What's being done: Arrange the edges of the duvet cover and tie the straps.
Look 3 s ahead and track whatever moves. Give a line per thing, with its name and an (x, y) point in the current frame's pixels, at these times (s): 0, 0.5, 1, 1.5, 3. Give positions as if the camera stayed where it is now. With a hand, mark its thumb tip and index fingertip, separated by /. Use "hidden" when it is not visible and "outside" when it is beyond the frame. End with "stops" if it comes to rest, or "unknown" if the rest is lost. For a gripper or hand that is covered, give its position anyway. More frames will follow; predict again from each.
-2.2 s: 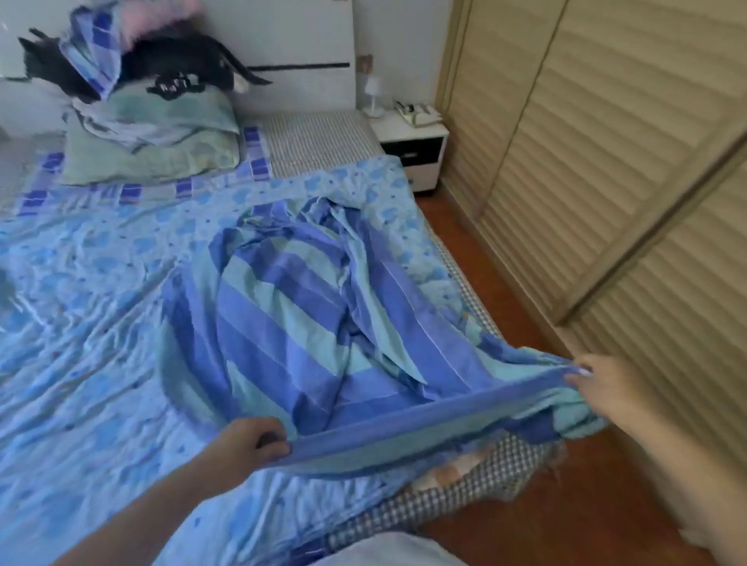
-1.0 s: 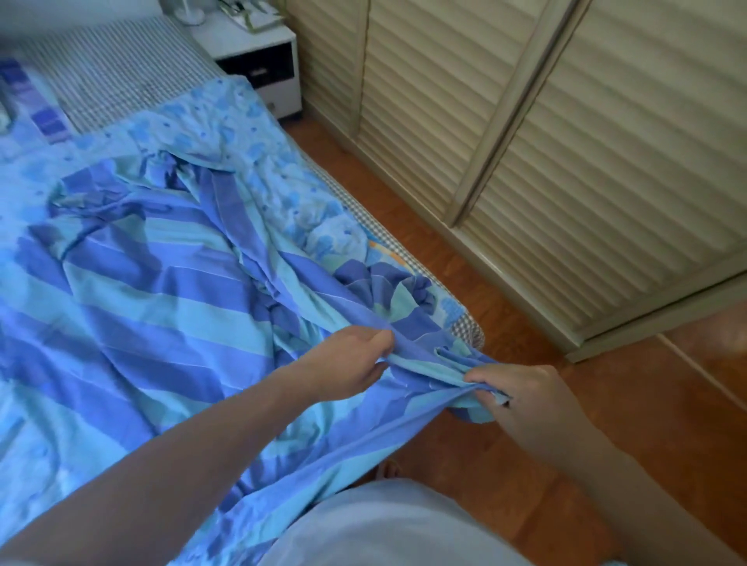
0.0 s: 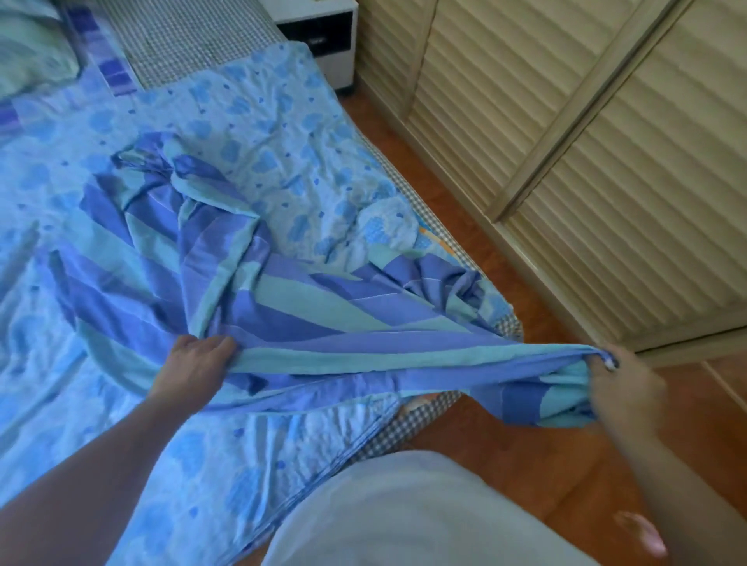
blue and teal striped duvet cover: (257, 298) (261, 300) (248, 290) (264, 296) (271, 307)
left hand: (213, 366)/(227, 356) (211, 306)/(211, 303) (265, 399)/(274, 392) (254, 417)/(262, 405) (268, 411)/(262, 413)
right hand: (596, 356)/(597, 354) (605, 331)/(604, 338) (549, 344)/(547, 343) (586, 355)/(589, 359) (600, 358)/(599, 361)

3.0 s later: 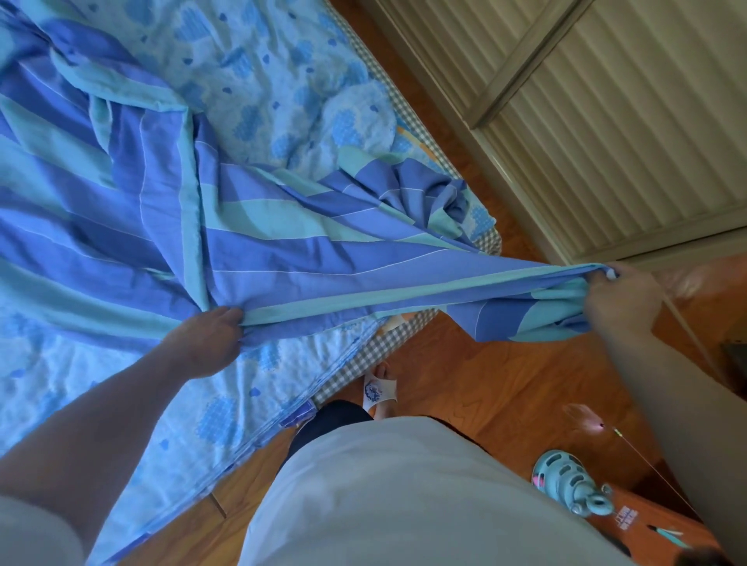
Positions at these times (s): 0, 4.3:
blue and teal striped duvet cover: (222, 222) outside
left hand: (234, 341)/(228, 343) outside
right hand: (597, 271)/(593, 274) outside

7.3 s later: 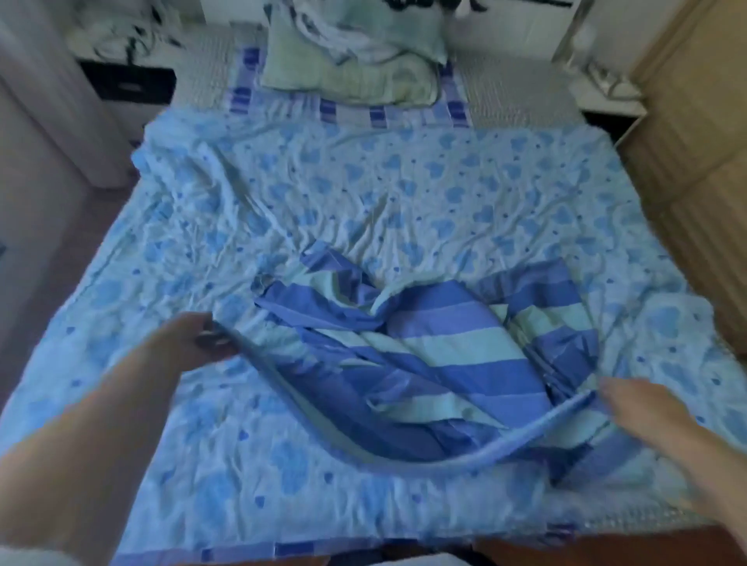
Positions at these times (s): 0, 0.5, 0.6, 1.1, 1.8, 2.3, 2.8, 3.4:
blue and teal striped duvet cover: (432, 362) (404, 360) (399, 359) (371, 357) (431, 345) (427, 337) (382, 353) (345, 374)

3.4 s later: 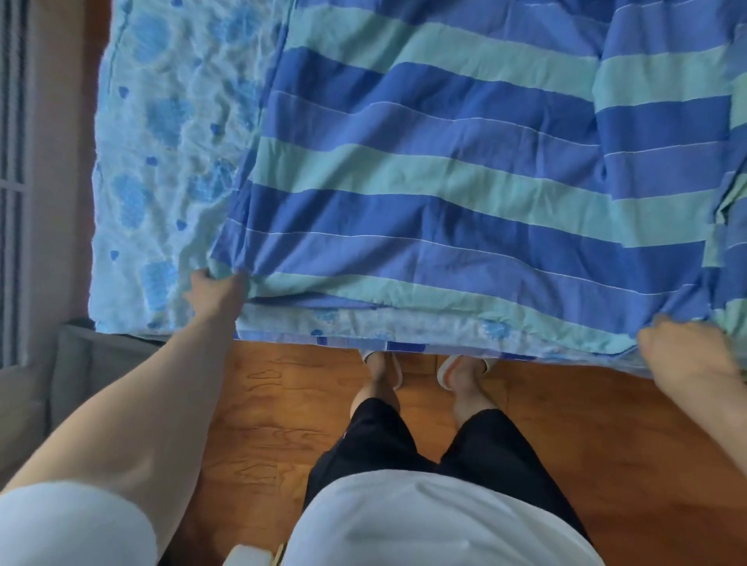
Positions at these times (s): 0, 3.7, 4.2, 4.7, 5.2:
blue and teal striped duvet cover: (490, 163) hidden (643, 238) (452, 110) (443, 96)

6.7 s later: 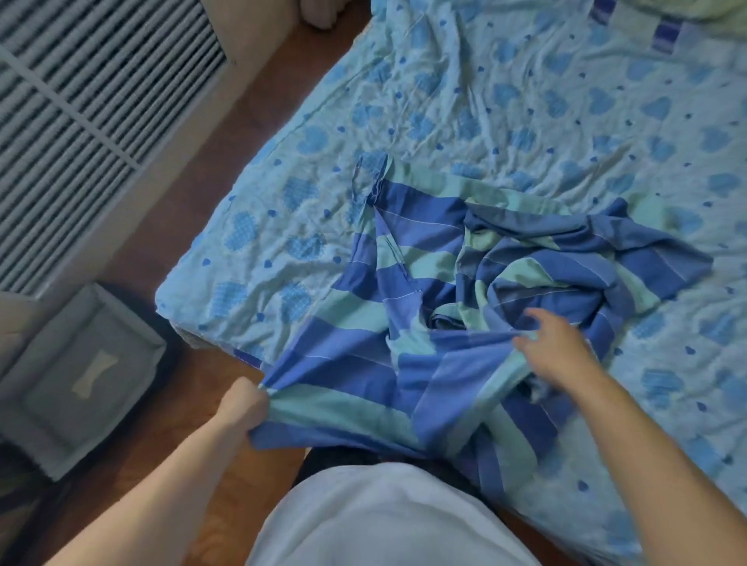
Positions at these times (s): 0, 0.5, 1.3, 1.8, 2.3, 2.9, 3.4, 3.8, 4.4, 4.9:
blue and teal striped duvet cover: (473, 321) (474, 315) (484, 319) (496, 343) (597, 442) (528, 431) (485, 374) (487, 379) (523, 431) (458, 379)
left hand: (259, 396)/(262, 404) (296, 385)/(297, 392) (369, 409)/(379, 401) (311, 400)/(317, 399) (421, 392)/(443, 395) (413, 447)/(412, 419) (416, 431)/(377, 451) (402, 450)/(398, 470) (303, 354)/(314, 366) (341, 460)/(334, 424)
right hand: (523, 333)/(522, 310) (530, 329)/(521, 330) (382, 436)/(372, 423) (623, 417)/(631, 416) outside (385, 350)/(357, 383) (549, 443)/(512, 471) (375, 456)/(407, 460) unknown

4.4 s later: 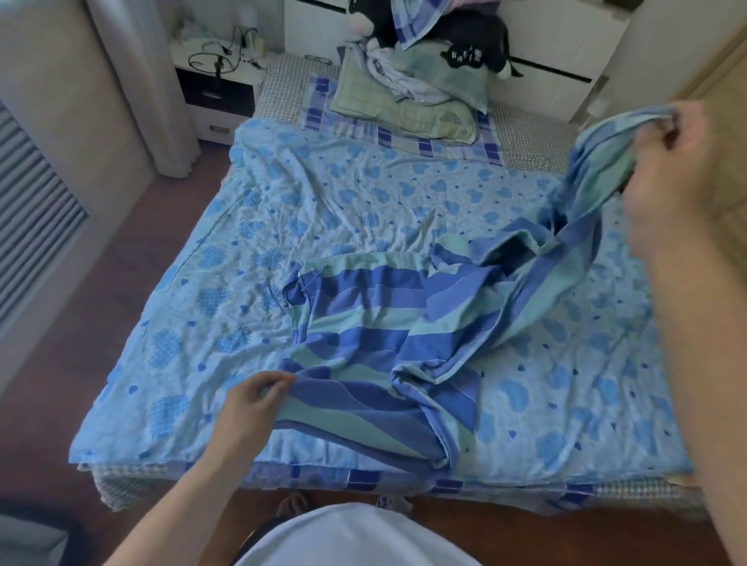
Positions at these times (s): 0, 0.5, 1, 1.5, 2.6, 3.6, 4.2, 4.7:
blue and teal striped duvet cover: (426, 327) (390, 332) (385, 327) (386, 327) (390, 330) (486, 313) (585, 316) (695, 336)
left hand: (284, 382)/(297, 382) (343, 414)/(330, 397) (360, 407)/(374, 406) (346, 394)/(358, 406) (355, 424)/(368, 385) (583, 359)/(565, 338) (702, 335)/(673, 321) (659, 275)/(655, 267)
right hand: (655, 124)/(640, 127) (354, 384)/(353, 378) (357, 387)/(356, 389) (349, 397)/(340, 388) (358, 444)/(365, 415) (630, 363)/(638, 350) outside outside

